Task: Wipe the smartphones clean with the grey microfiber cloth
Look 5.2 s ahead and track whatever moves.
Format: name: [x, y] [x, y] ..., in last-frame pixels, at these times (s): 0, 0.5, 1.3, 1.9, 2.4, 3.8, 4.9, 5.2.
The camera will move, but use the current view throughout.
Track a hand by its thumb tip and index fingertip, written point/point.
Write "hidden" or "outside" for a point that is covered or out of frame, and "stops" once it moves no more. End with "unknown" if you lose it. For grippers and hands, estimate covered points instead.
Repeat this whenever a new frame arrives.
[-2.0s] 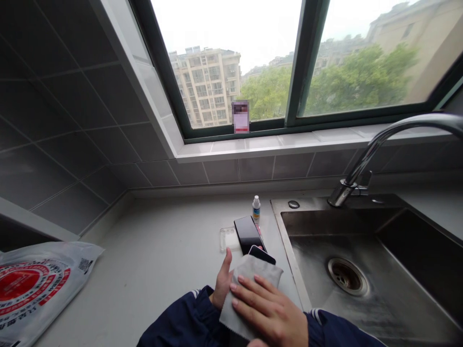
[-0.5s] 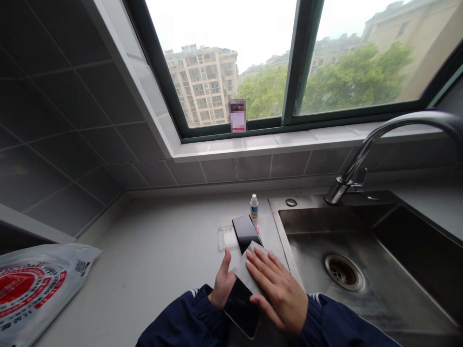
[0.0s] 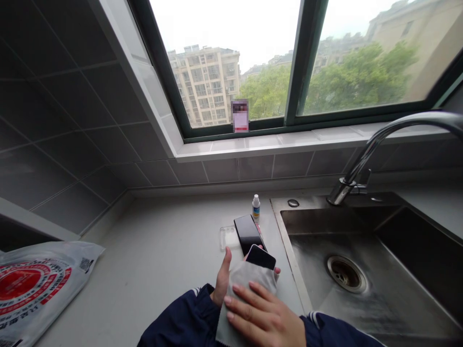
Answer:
lilac smartphone: [252, 287] [252, 289] [251, 290] [251, 294] [250, 284] hidden [240, 280] [240, 280]
grey microfiber cloth: [245, 301] [254, 278] [255, 283] [263, 264] [250, 286] [260, 264] [257, 262] [262, 257]
right hand: [242, 341]/[228, 316] [250, 324]/[240, 279] [250, 332]/[238, 283] [262, 283]/[254, 253] outside/[236, 292] [267, 274]/[253, 260] [277, 271]/[260, 254] [277, 266]/[263, 253]

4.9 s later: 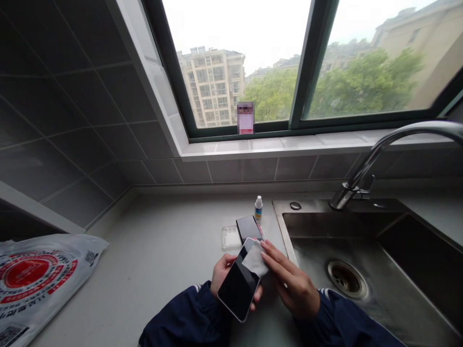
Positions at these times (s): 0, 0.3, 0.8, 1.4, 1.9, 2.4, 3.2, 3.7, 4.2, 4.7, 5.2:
lilac smartphone: [242, 279] [242, 279] [243, 276] [236, 268] [242, 268] [247, 280] [252, 290] [253, 287] [254, 298] [255, 298] [252, 287]
grey microfiber cloth: [259, 261] [264, 257] [275, 261] [275, 258] [276, 255] [279, 253] [256, 268] [248, 302] [256, 276] [258, 264] [250, 294]
left hand: [240, 255]/[264, 277] [240, 254]/[264, 272] [240, 249]/[263, 271] [228, 242]/[257, 256] [242, 251]/[244, 239] [233, 245]/[261, 249] [237, 248]/[264, 250] [230, 244]/[262, 247] [236, 247]/[267, 252] [236, 249]/[270, 253] [227, 245]/[261, 245]
right hand: [279, 271]/[263, 254] [278, 266]/[265, 253] [281, 249]/[275, 247] [282, 247]/[282, 242] [283, 246]/[283, 240] [285, 244]/[281, 239] [251, 315]/[242, 274] outside/[234, 318] [248, 323]/[239, 281] [258, 293]/[251, 261] outside/[231, 309]

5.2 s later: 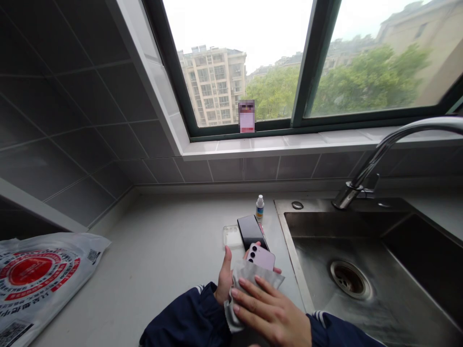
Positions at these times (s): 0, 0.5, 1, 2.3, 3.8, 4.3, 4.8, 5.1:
lilac smartphone: [254, 287] [250, 281] [251, 285] [245, 275] [226, 238] [230, 241] stops
grey microfiber cloth: [252, 294] [250, 301] [256, 264] [254, 293] [265, 305] stops
left hand: [228, 244]/[262, 245] [225, 243]/[260, 244] [232, 244]/[269, 250] [227, 241]/[262, 246] [226, 235]/[213, 221] [230, 236]/[217, 220] unknown
right hand: outside/[233, 309] outside/[239, 322] [267, 286]/[255, 263] [259, 319]/[249, 313] [266, 304]/[253, 299] [266, 306]/[252, 300] [267, 299]/[255, 294] [267, 300]/[254, 294]

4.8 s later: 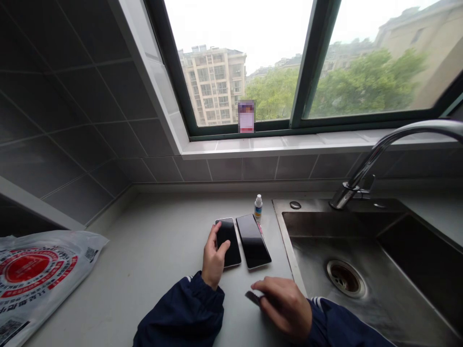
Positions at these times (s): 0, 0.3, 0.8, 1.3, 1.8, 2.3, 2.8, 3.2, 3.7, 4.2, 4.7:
large black smartphone: [253, 240] [253, 240] [253, 240] [253, 240] [252, 239] [254, 243] [255, 239] [256, 241] [267, 244] [258, 256] [263, 266]
grey microfiber cloth: [262, 300] [262, 300] [264, 291] [272, 262] [267, 259] [273, 268] [276, 271] [277, 273] [286, 287] [285, 296] [290, 268]
right hand: [264, 297]/[252, 291] [264, 297]/[251, 291] [260, 286]/[254, 279] [264, 257]/[265, 242] [259, 249]/[264, 232] [258, 247]/[263, 231] [261, 247]/[262, 244] [262, 247]/[265, 248] [278, 250]/[274, 249] [271, 259]/[270, 264] [292, 240]/[288, 242]

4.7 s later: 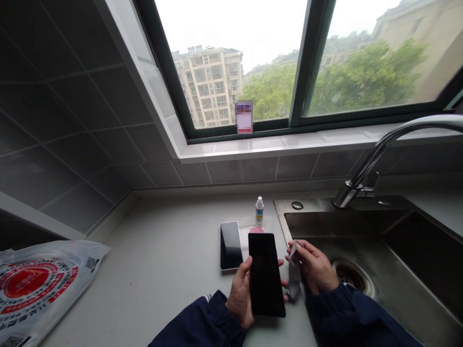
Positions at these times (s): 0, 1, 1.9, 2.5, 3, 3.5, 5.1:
large black smartphone: [266, 274] [265, 286] [256, 282] [263, 280] [263, 280] [264, 284] [263, 284]
grey microfiber cloth: [294, 273] [292, 275] [283, 262] [306, 251] [262, 268] [265, 266] [262, 284]
left hand: [249, 255]/[275, 255] [248, 262]/[278, 270] [237, 255]/[274, 261] [243, 252]/[278, 259] [247, 252]/[265, 251] [254, 262]/[249, 251] [238, 253]/[270, 256]
right hand: [295, 244]/[291, 245] [284, 252]/[289, 256] [278, 261]/[275, 247] [306, 234]/[302, 240] [267, 307]/[260, 282] [267, 288]/[255, 263] outside/[242, 285]

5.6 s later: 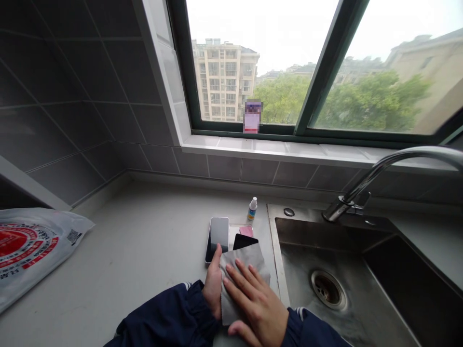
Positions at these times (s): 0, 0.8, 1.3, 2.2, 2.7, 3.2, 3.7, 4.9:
large black smartphone: [242, 280] [247, 285] [245, 291] [246, 281] [246, 290] [245, 284] [246, 295] [242, 279]
grey microfiber cloth: [244, 280] [254, 261] [251, 265] [247, 281] [253, 263] [247, 283] [254, 274] [237, 292]
left hand: [224, 246]/[256, 253] [230, 249]/[260, 251] [234, 250]/[261, 252] [230, 247]/[259, 256] [241, 256]/[257, 250] [234, 248]/[258, 263] [238, 256]/[258, 253] [222, 245]/[257, 260]
right hand: [230, 332]/[225, 280] [245, 285]/[245, 253] [240, 296]/[241, 258] [244, 297]/[233, 275] [251, 281]/[249, 251] [240, 305]/[231, 279] [248, 289]/[243, 258] [232, 338]/[224, 310]

